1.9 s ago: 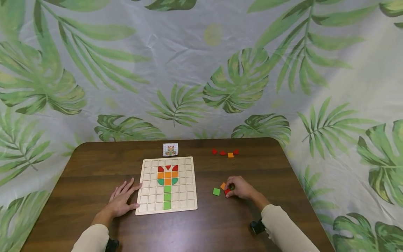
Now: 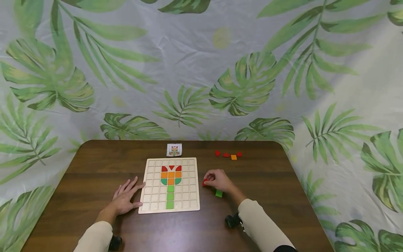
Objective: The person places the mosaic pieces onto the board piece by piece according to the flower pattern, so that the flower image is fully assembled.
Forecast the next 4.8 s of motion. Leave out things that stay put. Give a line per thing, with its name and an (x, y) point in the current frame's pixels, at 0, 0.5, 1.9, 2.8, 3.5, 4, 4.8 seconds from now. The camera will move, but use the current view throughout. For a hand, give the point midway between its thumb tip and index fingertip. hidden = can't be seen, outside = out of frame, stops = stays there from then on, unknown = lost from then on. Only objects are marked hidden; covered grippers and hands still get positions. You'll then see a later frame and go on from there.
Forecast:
red quarter-circle tile: (205, 181) (194, 180) (178, 188) stops
right hand: (207, 181) (196, 179) (181, 186) (181, 187) (187, 182) (209, 186) (220, 192)

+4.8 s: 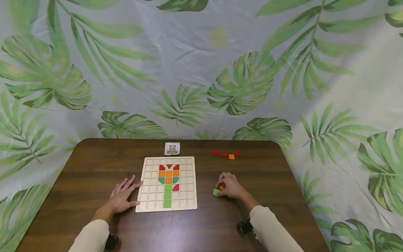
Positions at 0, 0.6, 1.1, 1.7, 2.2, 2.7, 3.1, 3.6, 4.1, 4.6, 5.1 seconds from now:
green square tile: (217, 192) (216, 191) (211, 189) (198, 187) (185, 186) stops
right hand: (217, 191) (217, 191) (212, 189) (200, 186) (189, 184) (186, 184) (186, 184) (186, 185) (192, 180) (211, 165) (217, 154)

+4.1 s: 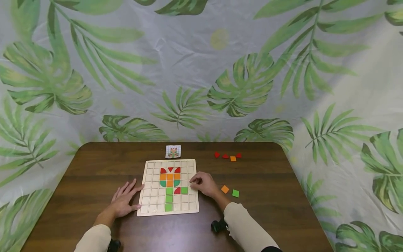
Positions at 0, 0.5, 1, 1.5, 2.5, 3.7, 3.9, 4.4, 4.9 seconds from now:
red quarter-circle tile: (217, 155) (217, 155) (217, 155) (217, 153) (218, 155) (209, 171) (207, 175) (200, 183) (192, 189)
right hand: (194, 183) (212, 167) (219, 157) (217, 154) (217, 156) (210, 170) (208, 174) (202, 183) (193, 190)

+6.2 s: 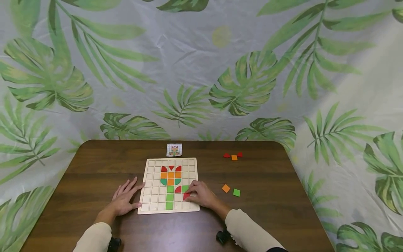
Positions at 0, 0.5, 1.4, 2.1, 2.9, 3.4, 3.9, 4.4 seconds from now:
orange square tile: (226, 188) (226, 188) (226, 188) (226, 188) (225, 187) (225, 187) (218, 186) (207, 186)
right hand: (187, 196) (188, 196) (190, 193) (223, 186) (226, 187) (226, 187) (220, 185) (209, 184)

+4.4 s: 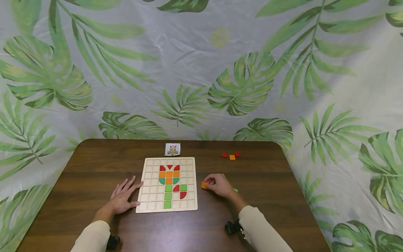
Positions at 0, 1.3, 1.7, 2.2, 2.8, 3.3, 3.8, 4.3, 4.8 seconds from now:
orange square tile: (205, 185) (178, 192) (176, 194) stops
right hand: (208, 183) (182, 190) (180, 192) (179, 194) (179, 195) (184, 194) (211, 186) (230, 186) (234, 190)

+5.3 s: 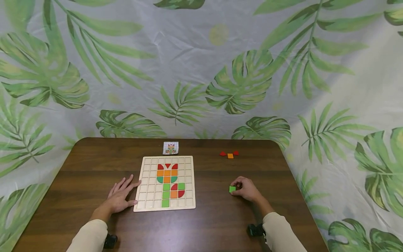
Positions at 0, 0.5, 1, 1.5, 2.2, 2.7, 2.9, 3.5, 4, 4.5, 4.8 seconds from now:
green square tile: (232, 189) (230, 186) (219, 184) (203, 178) (174, 178) (161, 181) (157, 183) (150, 187) stops
right hand: (233, 189) (231, 186) (222, 182) (206, 177) (179, 176) (164, 180) (161, 181) (155, 185) (154, 186) (155, 186) (162, 181)

